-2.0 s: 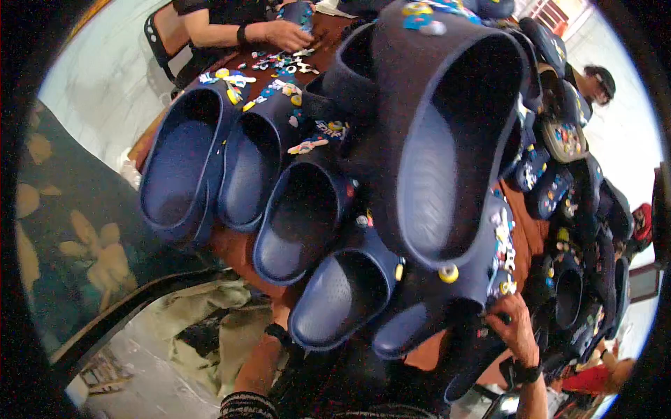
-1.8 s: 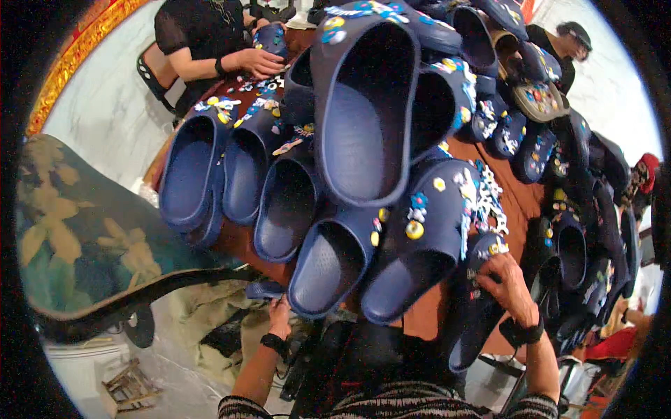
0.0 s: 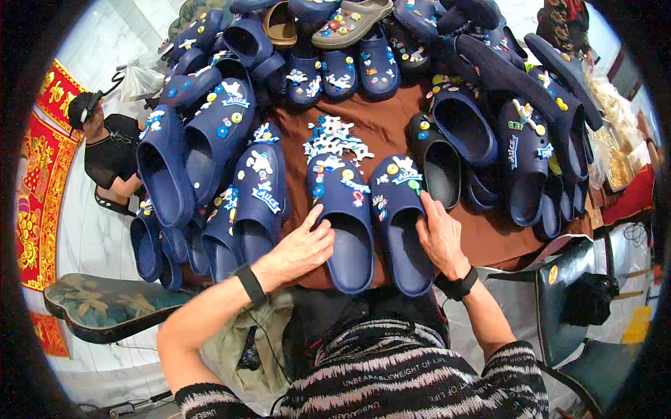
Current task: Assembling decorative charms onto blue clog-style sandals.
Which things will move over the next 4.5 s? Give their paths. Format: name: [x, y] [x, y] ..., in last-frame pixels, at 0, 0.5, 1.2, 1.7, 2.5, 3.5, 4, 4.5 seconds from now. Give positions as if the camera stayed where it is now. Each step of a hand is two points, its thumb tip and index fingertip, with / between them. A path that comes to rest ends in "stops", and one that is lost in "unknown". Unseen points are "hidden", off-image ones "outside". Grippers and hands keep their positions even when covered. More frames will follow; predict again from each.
navy clog with green and white charms: [404, 222] [403, 187] [369, 176] [364, 180] [313, 159] [169, 134] [158, 107] [190, 66]
navy clog with white and yellow charms: [166, 164] [166, 164] [161, 164] [132, 181] [164, 222] [177, 226] stops
left hand: [319, 251]/[325, 243] [311, 264]/[320, 252] [204, 195]/[179, 182] [153, 187]/[147, 184] [181, 236]/[161, 230] [200, 171]/[173, 156] [184, 157]/[164, 146] [188, 95]/[175, 80]
right hand: [422, 220]/[425, 193] [425, 170]/[423, 144] [394, 152]/[384, 127] [385, 157]/[375, 134] [327, 126]/[315, 103] [315, 122]/[314, 114] [395, 189]/[393, 184] [392, 187]/[390, 182]

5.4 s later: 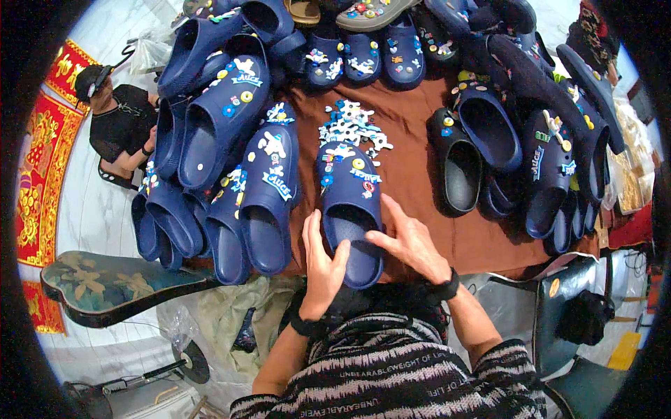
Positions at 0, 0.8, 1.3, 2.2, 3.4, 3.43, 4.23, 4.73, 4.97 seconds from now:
navy clog with Alice banner and blue flower charms: [351, 213] [394, 222] [391, 220] [436, 130] [435, 95] [444, 99] [449, 96] stops
left hand: [343, 242]/[319, 211] [373, 247]/[361, 216] [363, 244]/[355, 214] [411, 144]/[401, 115] [432, 121]/[429, 108] [427, 119]/[424, 109] [417, 140]/[411, 128] [258, 250]/[250, 233] [245, 208]/[256, 196]
right hand: [370, 236]/[386, 199] [407, 251]/[427, 217] [411, 241]/[421, 214] [448, 215]/[458, 203] [443, 220]/[446, 210] [440, 219]/[443, 208] [461, 217]/[462, 202] [402, 226]/[399, 218] [392, 226]/[390, 219]

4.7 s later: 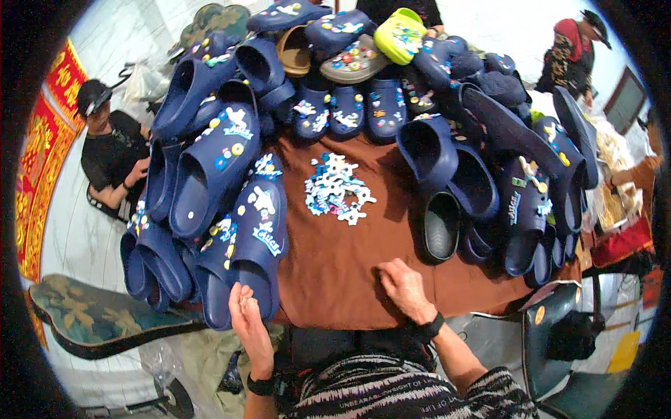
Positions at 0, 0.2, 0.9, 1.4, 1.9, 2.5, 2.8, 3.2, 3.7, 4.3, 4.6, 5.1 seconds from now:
navy clog with Alice banner and blue flower charms: [428, 152] [428, 152] [428, 152] [428, 152] [428, 152] [428, 152] [428, 152] [428, 152] [428, 152] [428, 152] [428, 152] [402, 152]
navy clog with rabbit and flower charms: [508, 131] [508, 131] [508, 131] [497, 124] [534, 125] [497, 235] [504, 233] [503, 233] [507, 237] [515, 240] [496, 241] [419, 285]
navy clog with Alice banner and green tag: [524, 215] [524, 215] [524, 215] [524, 215] [524, 215] [472, 332] [471, 327] [472, 327] [441, 316] [343, 281] [347, 302] [347, 302]
left hand: [247, 299]/[238, 282] [233, 258]/[242, 246] [224, 232]/[233, 223] [219, 268]/[234, 254] [376, 290]/[381, 263] [480, 241]/[465, 207] [470, 292]/[491, 263] [481, 341]/[468, 323] [428, 334]/[426, 314] [332, 296]/[309, 270] [374, 219]/[356, 191] [403, 160]/[394, 161]
right hand: [384, 274]/[381, 267] [374, 275]/[373, 269] [426, 238]/[421, 227] [523, 138]/[508, 102] [551, 136]/[551, 112] [464, 292]/[486, 269] [469, 276]/[474, 257] [466, 272]/[476, 258] [509, 259]/[495, 256] [521, 252]/[515, 242] [494, 265]/[505, 242] [427, 316]/[441, 274]

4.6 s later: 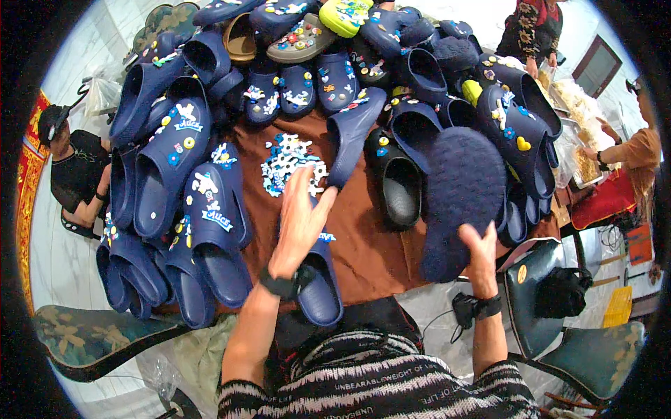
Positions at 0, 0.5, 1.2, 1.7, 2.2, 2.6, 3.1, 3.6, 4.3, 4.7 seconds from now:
navy clog with Alice banner and blue flower charms: [353, 131] [353, 124] [326, 110] [407, 90] [475, 116] [474, 120] [455, 114] [474, 106] [459, 103] [473, 100]
navy clog with rabbit and flower charms: [461, 201] [386, 255] [391, 265] [387, 266] [387, 263] [390, 270] stops
navy clog with yellow heart charm: [519, 138] [519, 138] [519, 138] [519, 138] [519, 138] [526, 170] [511, 90] [495, 87] [517, 107] [517, 107]
left hand: [329, 193]/[309, 167] [357, 132]/[349, 134] [329, 172]/[319, 173] [413, 113]/[399, 114] [488, 130]/[468, 115] [455, 155]/[461, 121] [436, 130]/[425, 101] [456, 128]/[453, 108] [409, 157]/[378, 145] [412, 148]/[376, 137]
right hand: [462, 226]/[471, 202] [401, 286]/[407, 241] [385, 289]/[394, 283] [365, 280]/[382, 279] [366, 287]/[379, 283] [515, 190]/[542, 180] [504, 89]/[511, 71] [489, 98]/[499, 71] [471, 178]/[473, 145] [481, 168]/[482, 136]

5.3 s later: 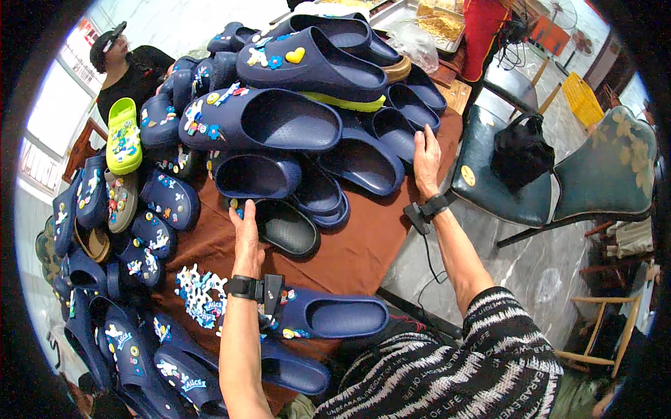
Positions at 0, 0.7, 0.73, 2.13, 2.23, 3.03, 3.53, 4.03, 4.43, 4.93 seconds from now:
navy clog with rabbit and flower charms: [327, 315] [327, 315] [327, 315] [314, 305] [319, 301] [296, 298] [282, 300] [298, 277] [235, 222] [230, 237]
navy clog with Alice banner and green tag: [288, 367] [288, 367] [288, 367] [288, 367] [288, 367] [265, 351] [275, 352] [280, 346] stops
left hand: [248, 198]/[234, 206] [278, 213]/[255, 213] [279, 213]/[254, 211] [182, 285]/[185, 261] [197, 333]/[195, 311] [271, 371]/[246, 362] [281, 373]/[255, 365] [287, 363]/[260, 357] stops
right hand: [416, 133]/[426, 126] [327, 193]/[302, 186] [322, 188]/[298, 182] [336, 297]/[313, 273] [333, 290]/[314, 270] [304, 288]/[284, 262] [287, 342]/[264, 337] [314, 263]/[310, 248] [240, 211]/[240, 196] [244, 234]/[222, 208]

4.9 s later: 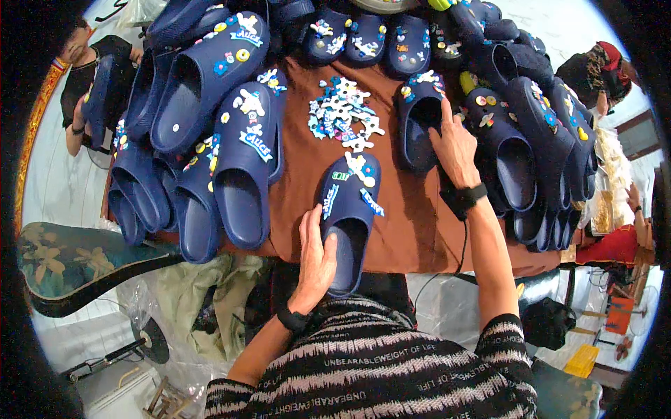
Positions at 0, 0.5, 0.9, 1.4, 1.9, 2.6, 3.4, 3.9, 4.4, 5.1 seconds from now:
blue and white Alice banner charm: [371, 202] [370, 198] [370, 204] [364, 199] [380, 205] [389, 179] hidden hidden [397, 168] hidden
white rabbit charm: [355, 164] [355, 164] [355, 164] [355, 164] [355, 164] [355, 164] [354, 156] [353, 151] [352, 138] hidden
left hand: [334, 237]/[316, 207] [265, 293]/[264, 269] [346, 230]/[351, 195] [349, 214]/[365, 167] [347, 216]/[354, 171] [337, 220]/[334, 182] [336, 218]/[337, 179] [345, 217]/[349, 176] [339, 215]/[342, 175] [328, 211]/[328, 190]
right hand: [432, 133]/[447, 104] [373, 207]/[383, 219] [372, 206]/[382, 194] [373, 204]/[363, 184] [372, 209]/[381, 206] [391, 179]/[394, 176] [348, 169]/[352, 149] [352, 166]/[353, 155] [343, 163]/[345, 156] [354, 176]/[362, 165]

